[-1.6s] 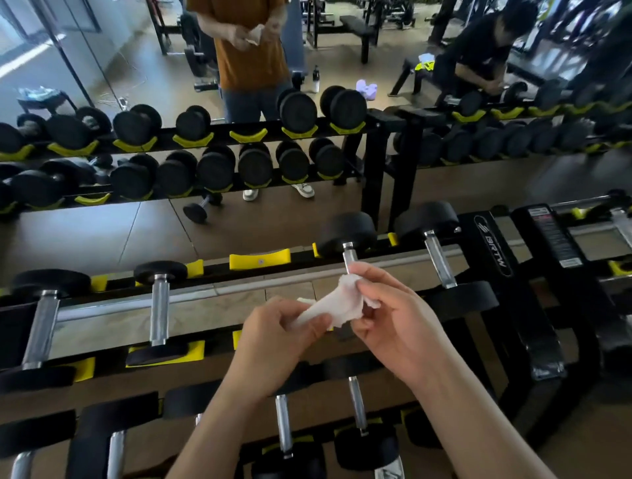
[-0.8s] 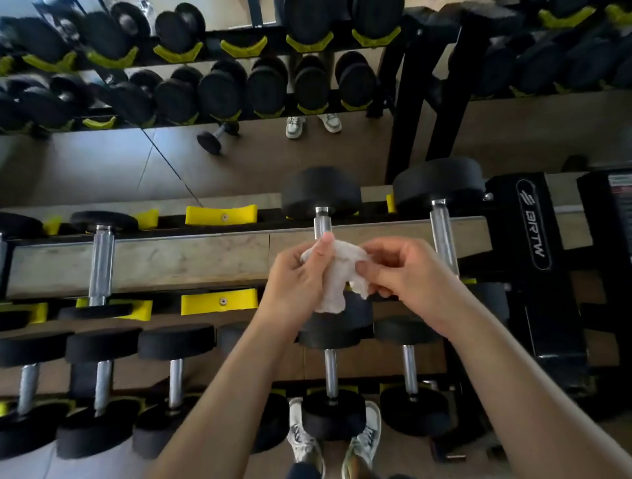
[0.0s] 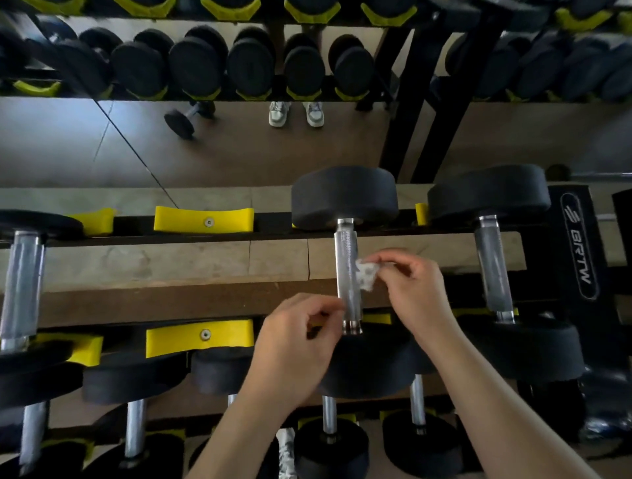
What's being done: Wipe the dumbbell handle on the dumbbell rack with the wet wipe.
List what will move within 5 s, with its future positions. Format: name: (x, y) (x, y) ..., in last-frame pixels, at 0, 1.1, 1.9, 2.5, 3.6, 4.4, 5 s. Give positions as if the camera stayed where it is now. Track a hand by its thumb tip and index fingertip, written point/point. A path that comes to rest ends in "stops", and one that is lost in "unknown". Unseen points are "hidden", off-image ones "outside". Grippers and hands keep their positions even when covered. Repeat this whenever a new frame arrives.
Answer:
white wet wipe: (366, 274) (359, 257) (341, 259) (351, 245) (368, 275) (376, 256) (372, 261)
left hand: (344, 313)/(351, 303) (357, 315)/(355, 286) (330, 257)/(330, 252) (349, 243)/(354, 239) (419, 351)/(384, 320) (407, 364)/(333, 292) (404, 320)/(360, 265)
right hand: (370, 265)/(363, 256) (352, 253)/(353, 251) (354, 263)/(357, 254) (355, 252)/(354, 247) (352, 275)/(352, 266) (360, 257)/(368, 236) (370, 259)/(356, 247)

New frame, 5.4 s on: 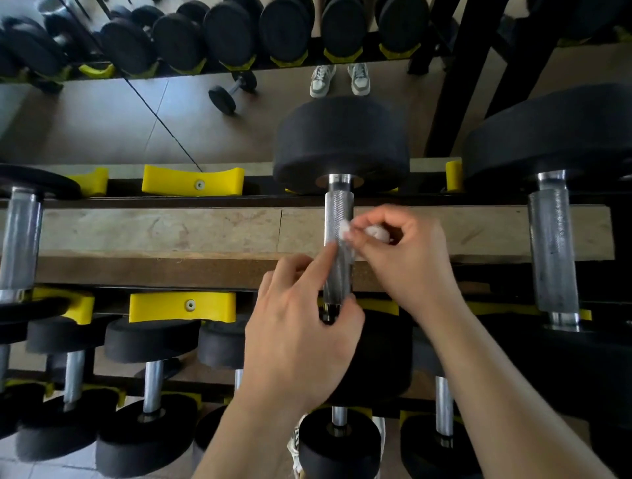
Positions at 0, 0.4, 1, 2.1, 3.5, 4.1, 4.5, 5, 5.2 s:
white wet wipe: (359, 233) (368, 273) (347, 216) (333, 199) (341, 221) (317, 222) (313, 240) (308, 295) (299, 221)
left hand: (360, 298)/(343, 232) (354, 302)/(340, 233) (341, 302)/(331, 238) (322, 186)/(324, 197) (328, 202)/(329, 200) (332, 349)/(336, 311) (371, 384)/(358, 322) (367, 381)/(357, 324) (364, 380)/(353, 320)
right hand: (344, 232)/(346, 228) (345, 255)/(347, 258) (339, 227)/(341, 216) (344, 201)/(346, 192) (327, 226)/(330, 195) (326, 220)/(322, 220) (325, 250)/(320, 254) (315, 283)/(307, 287) (307, 224)/(302, 227)

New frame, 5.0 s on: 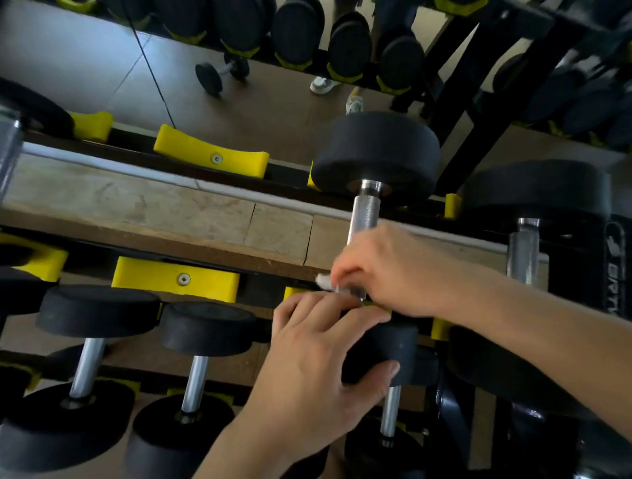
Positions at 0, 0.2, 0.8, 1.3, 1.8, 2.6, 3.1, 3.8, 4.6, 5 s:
white wet wipe: (331, 283) (340, 214) (363, 213) (391, 207) (412, 227) (501, 313) outside outside (546, 288) (531, 322)
left hand: (397, 362)/(389, 313) (395, 361)/(386, 309) (391, 355)/(385, 308) (386, 357)/(392, 312) (380, 340)/(400, 317) (480, 351)/(483, 348) outside outside (528, 329)/(550, 329) (544, 329)/(556, 328)
right hand: (340, 274)/(331, 277) (349, 218)/(339, 220) (380, 217)/(376, 205) (383, 220)/(380, 216) (362, 284)/(371, 297) (517, 343)/(499, 331) outside outside (541, 302)/(544, 294) (525, 325)/(531, 317)

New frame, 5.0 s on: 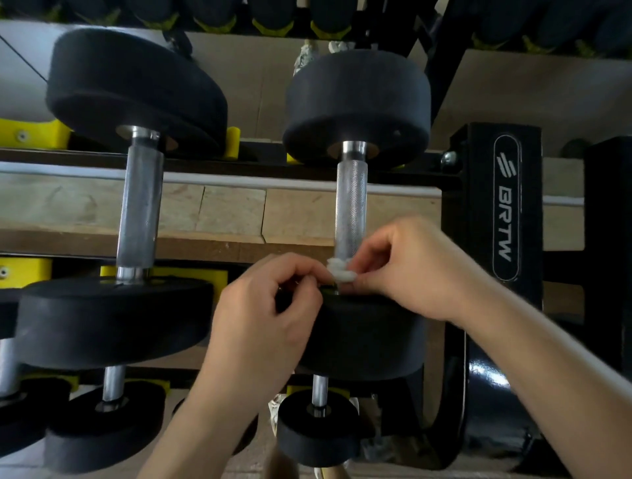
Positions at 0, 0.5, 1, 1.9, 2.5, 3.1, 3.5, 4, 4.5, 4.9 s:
white wet wipe: (341, 270) (344, 229) (359, 238) (324, 228) (331, 230) (335, 217) (327, 258) (334, 248) (325, 245) (345, 165)
left hand: (317, 277)/(338, 273) (344, 271)/(352, 246) (362, 244)/(350, 240) (355, 262)/(360, 252) (377, 307)/(365, 289) (378, 306)/(369, 289) (376, 316)/(356, 285) (373, 310)/(356, 286) (376, 313)/(366, 290) (337, 230)/(352, 193)
right hand: (332, 274)/(342, 264) (333, 249)/(341, 243) (352, 256)/(349, 225) (347, 218)/(336, 221) (344, 239)/(339, 238) (358, 221)/(340, 210) (356, 266)/(326, 260) (348, 242)/(333, 241) (345, 248)/(327, 249) (361, 169)/(359, 158)

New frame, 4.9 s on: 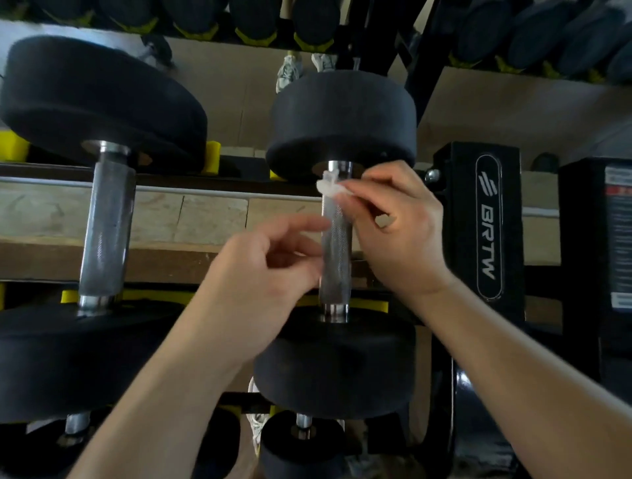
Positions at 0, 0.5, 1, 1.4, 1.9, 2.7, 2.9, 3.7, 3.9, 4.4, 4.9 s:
white wet wipe: (331, 186) (348, 180) (337, 185) (355, 193) (351, 229) (345, 287) (357, 312) (350, 293) (350, 276) (345, 231) (332, 192)
left hand: (324, 256)/(339, 218) (337, 205)/(354, 167) (338, 203)/(343, 175) (361, 210)/(353, 199) (361, 251)/(368, 250) (345, 307)/(353, 303) (358, 298)/(356, 300) (338, 275)/(358, 266) (324, 269)/(346, 266) (338, 257)/(348, 235) (329, 228)/(338, 192)
right hand: (347, 190)/(345, 179) (342, 187)/(337, 176) (339, 207)/(324, 189) (366, 213)/(365, 192) (380, 239)/(372, 204) (345, 301)/(353, 294) (364, 304)/(364, 283) (349, 290)/(356, 285) (358, 251)/(362, 243) (349, 222)/(346, 215) (347, 188)/(342, 185)

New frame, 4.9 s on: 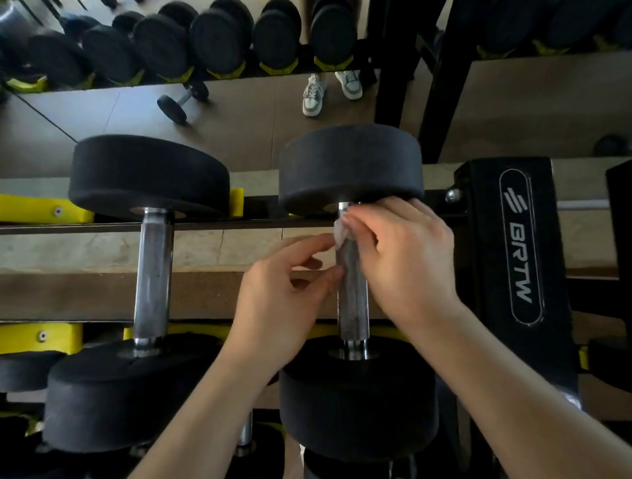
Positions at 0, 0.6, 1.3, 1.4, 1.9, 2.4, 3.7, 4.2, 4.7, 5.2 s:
white wet wipe: (342, 231) (347, 258) (355, 291) (352, 298) (361, 347) (357, 288) (346, 225) (370, 242) (352, 349) (344, 364)
left hand: (340, 267)/(345, 234) (350, 227)/(351, 224) (346, 290)/(337, 293) (343, 290)/(337, 293) (315, 382)/(333, 361) (367, 447)/(284, 324) (377, 443)/(276, 318) (395, 386)/(308, 278) (392, 395)/(314, 283) (392, 459)/(325, 348)
right hand: (356, 227)/(351, 223) (366, 237)/(360, 220) (347, 279)/(339, 278) (348, 289)/(340, 288) (363, 322)/(344, 327) (353, 296)/(341, 272) (357, 224)/(355, 216) (371, 231)/(368, 222) (349, 334)/(351, 331) (348, 357)/(341, 344)

